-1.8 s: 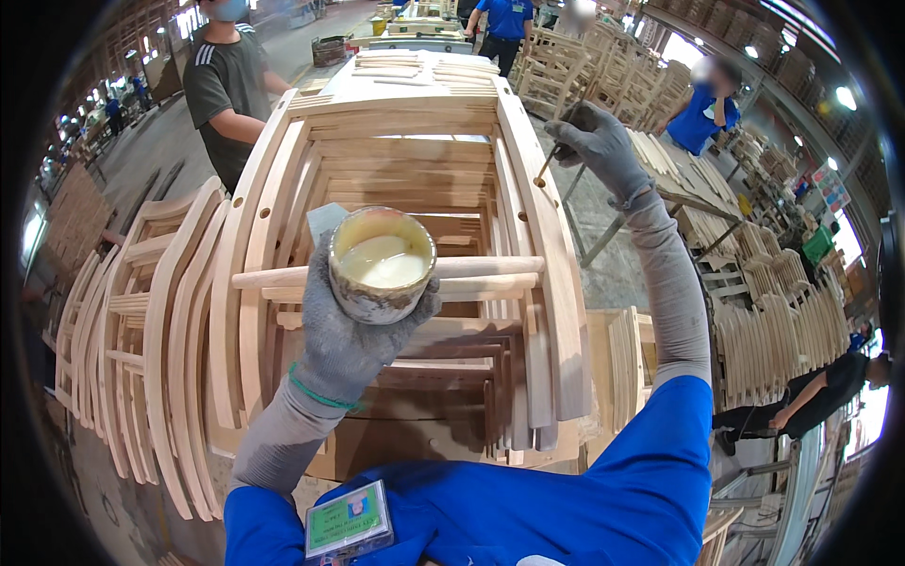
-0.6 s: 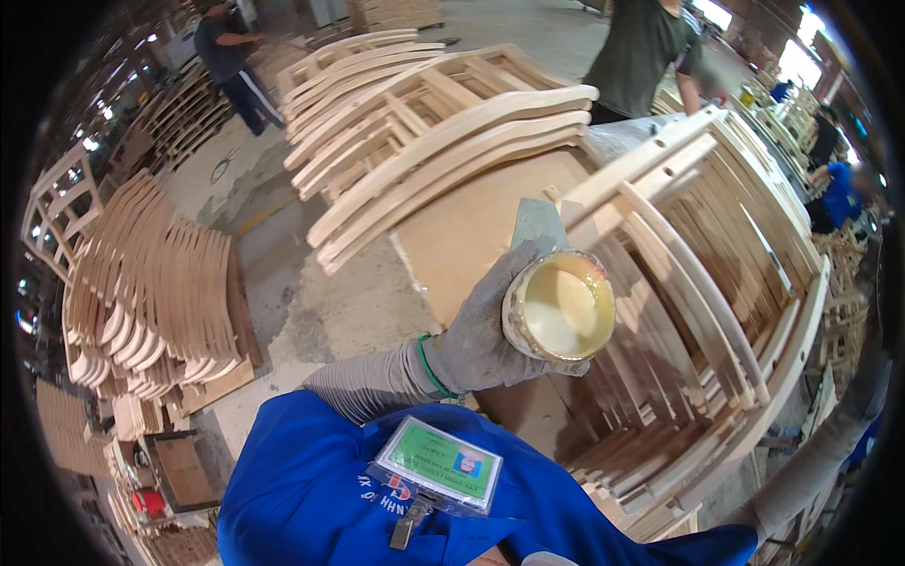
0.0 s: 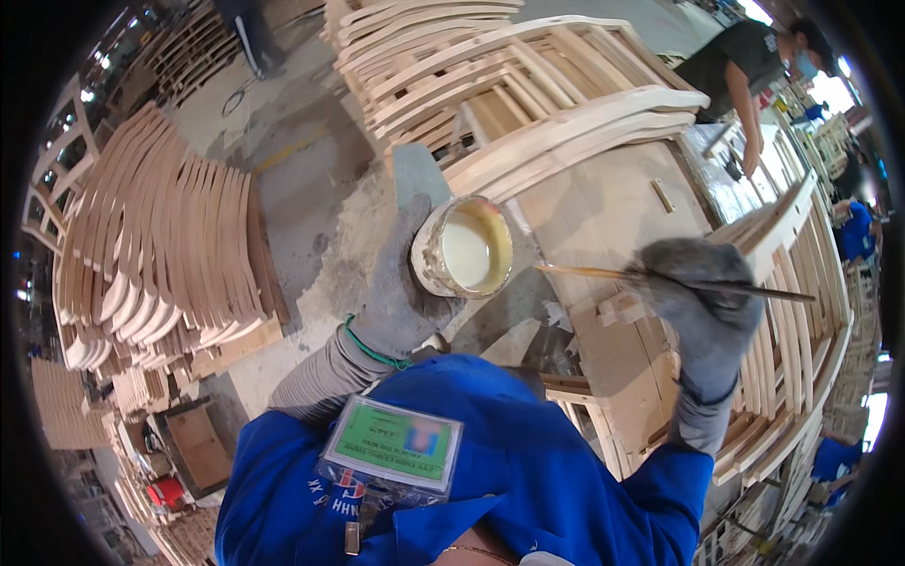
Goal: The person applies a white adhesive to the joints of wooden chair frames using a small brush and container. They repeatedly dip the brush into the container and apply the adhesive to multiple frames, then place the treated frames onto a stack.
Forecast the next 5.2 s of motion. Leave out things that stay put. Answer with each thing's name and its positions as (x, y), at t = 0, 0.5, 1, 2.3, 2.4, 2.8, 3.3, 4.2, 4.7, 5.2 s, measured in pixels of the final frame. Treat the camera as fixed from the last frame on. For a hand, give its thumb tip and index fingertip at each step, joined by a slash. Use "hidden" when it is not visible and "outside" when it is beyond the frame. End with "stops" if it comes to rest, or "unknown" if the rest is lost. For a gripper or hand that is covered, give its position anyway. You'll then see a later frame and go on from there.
cup of white glue: (464, 248) (401, 172) (460, 93) (417, 82) (420, 78) (434, 63) (428, 37) (407, 47) (407, 43) (410, 38)
thin glue brush: (676, 282) (495, 119) (524, 124) (596, 121) (596, 123) (580, 102) (473, 42) (499, 22) (494, 23) (496, 15)
flat metal scraper: (419, 177) (363, 120) (446, 60) (422, 52) (425, 47) (432, 36) (433, 19) (408, 31) (408, 29) (409, 23)
left hand: (412, 209)/(467, 208) (355, 141)/(404, 140) (437, 73)/(470, 79) (400, 59)/(429, 70) (402, 55)/(432, 66) (423, 45)/(451, 54) (417, 30)/(439, 29) (398, 51)/(408, 40) (398, 39)/(410, 41) (397, 31)/(414, 35)
right hand: (653, 289)/(675, 260) (486, 126)/(485, 113) (544, 121)/(535, 120) (584, 115)/(588, 123) (583, 115)/(588, 125) (569, 99)/(574, 98) (474, 40)/(482, 40) (487, 25)/(493, 28) (480, 29)/(487, 30) (485, 19)/(491, 20)

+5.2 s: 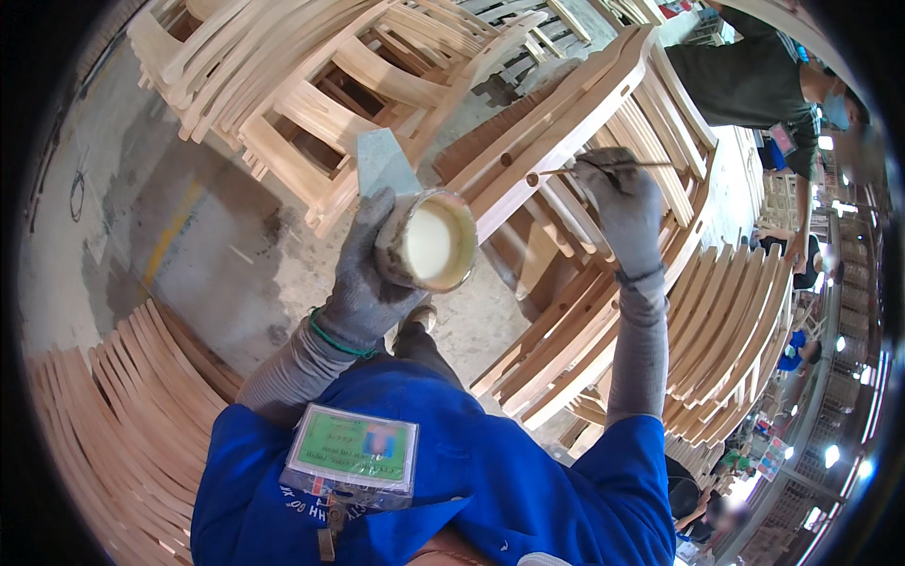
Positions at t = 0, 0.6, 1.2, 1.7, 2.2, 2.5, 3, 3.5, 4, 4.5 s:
cup of white glue: (427, 241) (468, 229) (550, 160) (519, 141) (520, 136) (532, 129) (567, 149) (613, 203) (599, 196) (586, 190)
thin glue brush: (605, 167) (594, 257) (677, 145) (679, 94) (674, 100) (677, 96) (701, 202) (667, 231) (736, 242) (725, 218)
flat metal scraper: (385, 161) (421, 134) (519, 81) (489, 71) (487, 64) (500, 54) (532, 65) (598, 122) (588, 119) (579, 117)
left hand: (389, 234)/(407, 193) (447, 237)/(442, 176) (512, 125)/(537, 119) (475, 97)/(514, 101) (475, 93)/(517, 96) (497, 102)/(515, 94) (529, 99)/(557, 103) (587, 149)/(611, 159) unknown
right hand: (583, 169)/(586, 164) (609, 260)/(607, 241) (702, 132)/(688, 134) (673, 79)/(668, 87) (657, 89)/(657, 93) (665, 85)/(662, 88) (680, 204)/(689, 188) (694, 237)/(680, 231) (749, 240)/(744, 243) (716, 209)/(720, 216)

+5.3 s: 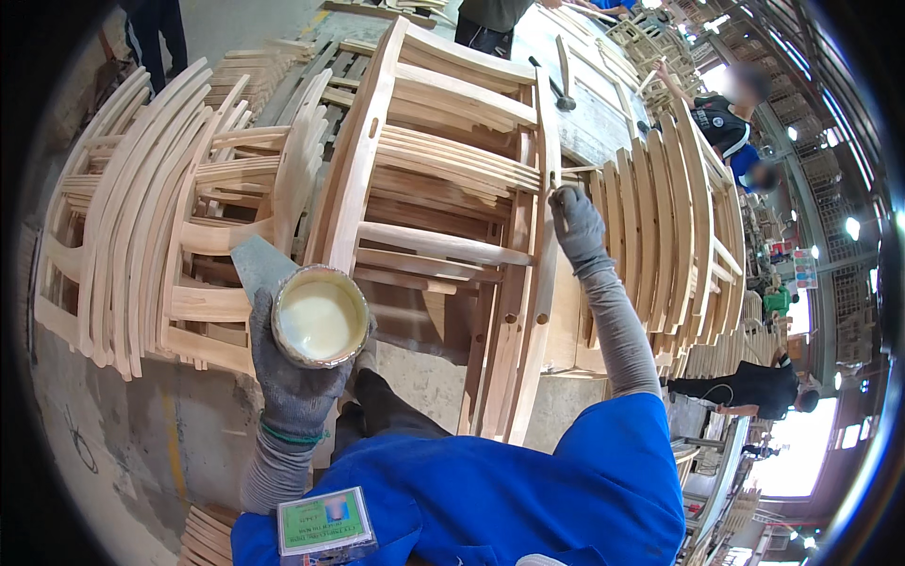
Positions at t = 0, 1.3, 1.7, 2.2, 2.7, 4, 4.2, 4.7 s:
cup of white glue: (320, 317) (602, 471) (687, 432) (734, 341) (735, 310) (746, 294) (749, 294) (740, 291)
thin glue brush: (560, 205) (687, 498) (730, 462) (766, 370) (754, 309) (758, 231) (761, 243) (769, 288)
flat metal scraper: (262, 266) (616, 450) (702, 408) (743, 309) (738, 284) (750, 277) (754, 278) (744, 271)
left hand: (260, 303)/(306, 276) (600, 468)/(620, 449) (693, 419)/(700, 411) (739, 320)/(740, 324) (736, 293)/(739, 294) (750, 286)/(747, 279) (754, 289)/(749, 279) (743, 280)/(743, 273)
right hand: (558, 202)/(559, 194) (686, 500)/(690, 492) (729, 468)/(734, 463) (759, 367)/(763, 361) (762, 308)/(756, 304) (756, 231)/(754, 230) (762, 237)/(761, 236) (765, 292)/(766, 287)

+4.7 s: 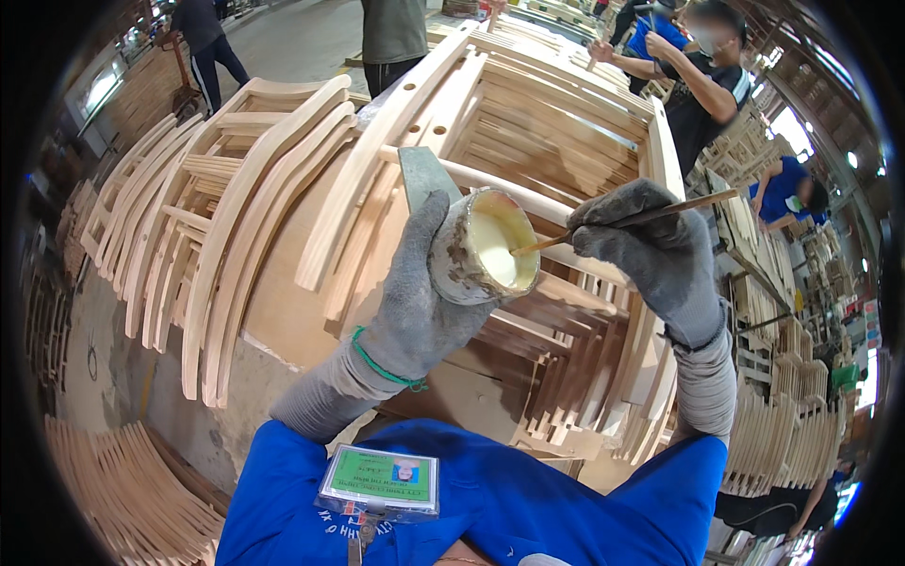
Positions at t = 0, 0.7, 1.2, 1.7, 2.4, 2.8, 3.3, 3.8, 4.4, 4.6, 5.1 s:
cup of white glue: (484, 248) (319, 154) (293, 150) (303, 142) (333, 124) (348, 102) (317, 101) (331, 97) (359, 99) (361, 108) (357, 116)
thin glue brush: (622, 222) (452, 49) (428, 26) (428, 25) (425, 63) (445, 71) outside (410, 33) (444, 69) (487, 12) outside
flat metal scraper: (426, 175) (263, 125) (242, 129) (251, 120) (278, 96) (299, 76) (273, 78) (282, 71) (310, 72) (310, 80) (308, 88)
left hand: (428, 201)/(493, 195) (271, 138)/(320, 113) (246, 146)/(284, 118) (255, 139)/(289, 113) (284, 106)/(332, 84) (304, 81)/(353, 68) (273, 88)/(316, 70) (287, 82)/(327, 65) (314, 80)/(360, 64) (310, 93)/(356, 78) (301, 106)/(348, 93)
right hand: (596, 239)/(599, 217) (471, 17)/(470, 28) (408, 37)/(419, 40) (417, 33)/(420, 35) (451, 47)/(435, 53) (468, 46)/(451, 52) outside (399, 47)/(396, 36) (467, 49)/(448, 57) outside/(491, 3) outside

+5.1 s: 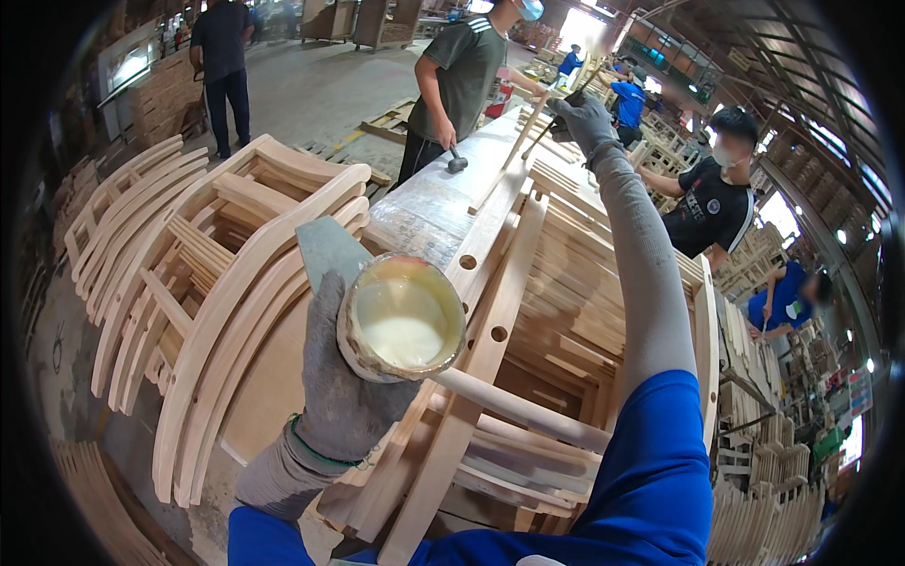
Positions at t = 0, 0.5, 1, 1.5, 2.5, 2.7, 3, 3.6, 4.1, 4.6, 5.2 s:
cup of white glue: (402, 318) (398, 322) (403, 322) (399, 323) (602, 383) (570, 344) (467, 310) (430, 292) (406, 288) (401, 306) (398, 306)
thin glue brush: (560, 113) (538, 108) (547, 119) (594, 176) (676, 334) (746, 276) (745, 267) (736, 249) (726, 252) (734, 306) (731, 300)
flat metal scraper: (330, 250) (329, 251) (336, 250) (318, 249) (564, 323) (552, 270) (463, 233) (430, 217) hidden hidden hidden
left hand: (320, 289)/(387, 267) (322, 288)/(394, 270) (323, 284)/(394, 268) (326, 280)/(407, 259) (571, 328)/(630, 349) (539, 284)/(604, 311) (429, 278)/(500, 276) (408, 276)/(463, 265) (379, 269)/(437, 247) (372, 293)/(431, 261) (363, 293)/(432, 269)
right hand: (544, 98)/(550, 107) (522, 105)/(528, 111) (529, 111)/(536, 115) (617, 168)/(611, 155) (724, 324)/(704, 322) (767, 272)/(754, 274) (746, 252)/(743, 259) (725, 241)/(729, 246) (726, 246)/(729, 249) (725, 304)/(727, 298) (732, 293)/(731, 290)

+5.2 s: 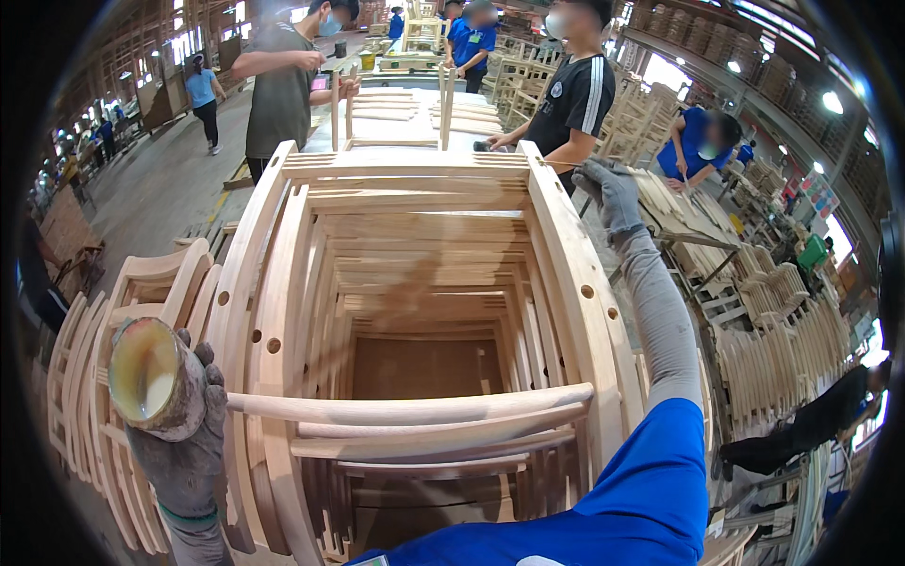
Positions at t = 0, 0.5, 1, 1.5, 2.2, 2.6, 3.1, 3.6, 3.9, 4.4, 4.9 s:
cup of white glue: (156, 378) (145, 392) (135, 448) outside outside outside hidden hidden hidden hidden hidden
thin glue brush: (587, 167) (545, 112) (608, 159) (728, 336) (708, 411) (609, 488) (356, 565) (171, 531) hidden hidden hidden
flat metal scraper: hidden hidden hidden (211, 540) outside outside hidden hidden hidden hidden hidden
wooden chair back frame: (149, 297) (149, 297) (149, 297) (149, 297) (149, 297) (149, 297) (149, 297) (149, 297) (149, 297) (127, 254) (104, 346)
left hand: (127, 382)/(170, 336) (118, 397)/(160, 345) (115, 451)/(136, 398) outside/(287, 528) outside outside unknown
right hand: (583, 160)/(581, 157) (533, 114)/(544, 114) (601, 172)/(591, 163) (764, 343)/(763, 324) (738, 428)/(733, 405) (682, 538)/(681, 519) outside (165, 537)/(155, 502) (137, 330)/(178, 302) (159, 215)/(211, 209) (151, 336)/(169, 311)

